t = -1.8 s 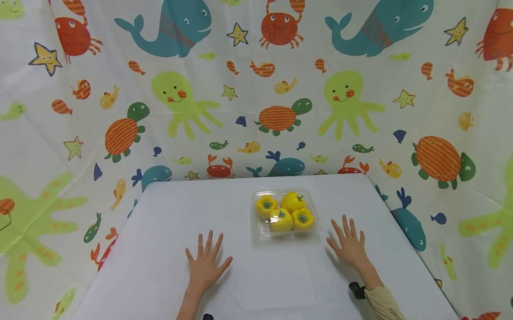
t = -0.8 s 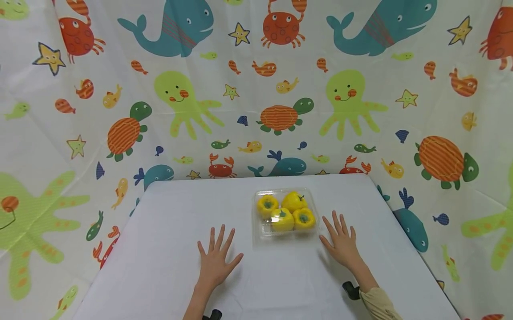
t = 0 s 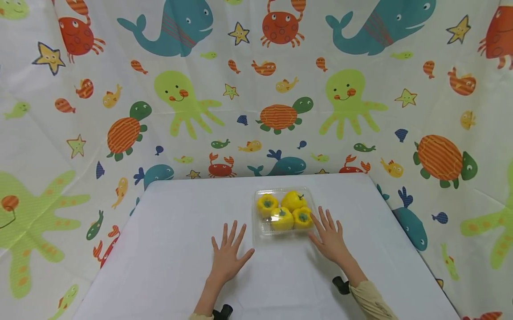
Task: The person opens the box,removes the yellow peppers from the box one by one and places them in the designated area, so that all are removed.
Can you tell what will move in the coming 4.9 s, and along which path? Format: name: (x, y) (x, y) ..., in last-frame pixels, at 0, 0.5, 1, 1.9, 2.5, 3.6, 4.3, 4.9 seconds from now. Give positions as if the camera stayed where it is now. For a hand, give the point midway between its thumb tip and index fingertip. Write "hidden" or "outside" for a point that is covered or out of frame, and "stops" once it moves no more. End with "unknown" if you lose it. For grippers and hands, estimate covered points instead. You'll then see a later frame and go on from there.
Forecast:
left hand: (245, 239) (249, 232) (245, 228) (249, 232) stops
right hand: (306, 225) (296, 224) (286, 224) (267, 224) (256, 224) (251, 235) stops

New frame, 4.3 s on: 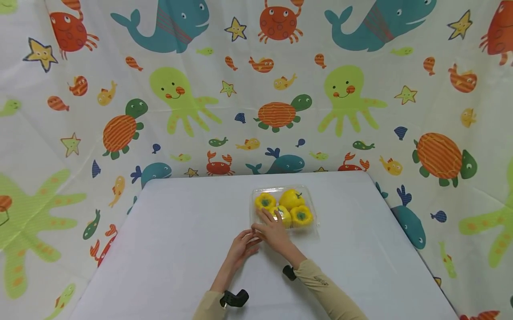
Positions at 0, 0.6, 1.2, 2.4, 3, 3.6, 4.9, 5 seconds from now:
right hand: (249, 232) (250, 232) (249, 232) (249, 232) (249, 231) (250, 227) (285, 226) (286, 226)

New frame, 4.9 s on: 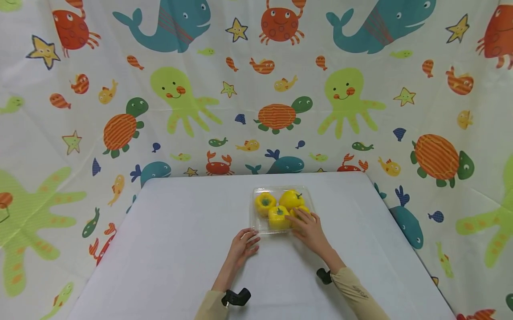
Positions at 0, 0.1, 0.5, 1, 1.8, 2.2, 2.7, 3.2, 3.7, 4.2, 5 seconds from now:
left hand: (250, 231) (250, 231) (249, 231) (250, 231) (262, 234) (275, 233) (288, 232) stops
right hand: (285, 226) (286, 226) (292, 225) (303, 222) (303, 223) (303, 223) (302, 221) stops

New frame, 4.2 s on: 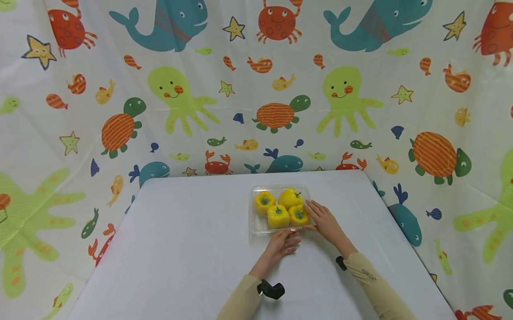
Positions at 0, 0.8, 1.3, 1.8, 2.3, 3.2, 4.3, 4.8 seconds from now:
left hand: (290, 231) (289, 232) (290, 232) (289, 232) (288, 231) (256, 231) (249, 230) (249, 230)
right hand: (299, 219) (298, 219) (299, 212) (299, 216) (300, 214) (310, 192) (315, 173) (316, 169)

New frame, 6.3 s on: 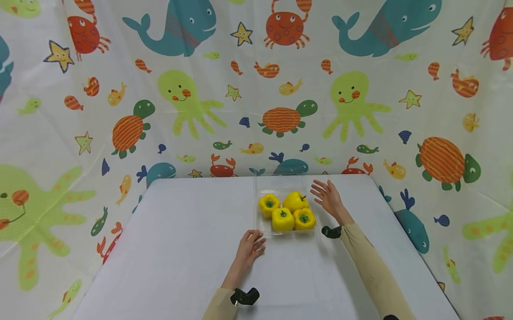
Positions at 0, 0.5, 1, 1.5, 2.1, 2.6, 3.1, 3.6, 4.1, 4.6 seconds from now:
left hand: (254, 232) (253, 232) (250, 228) (250, 222) (261, 221) stops
right hand: (316, 180) (313, 184) (308, 189) (304, 193) (300, 205) (298, 211) (294, 215) (293, 218) stops

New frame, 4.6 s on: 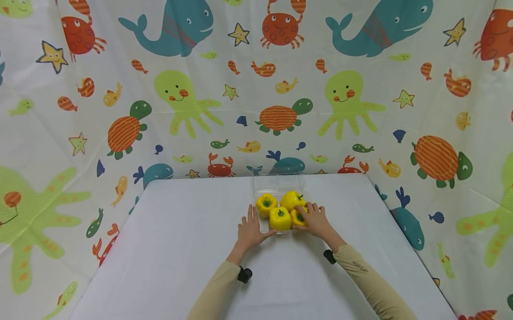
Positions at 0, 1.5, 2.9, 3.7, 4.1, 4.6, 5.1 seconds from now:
yellow bell pepper: (301, 219) (301, 218) (301, 217) (304, 216) (305, 213) (306, 211) (308, 210)
right hand: (290, 219) (289, 219) (291, 215) (293, 209) (293, 211) (293, 215) (300, 209)

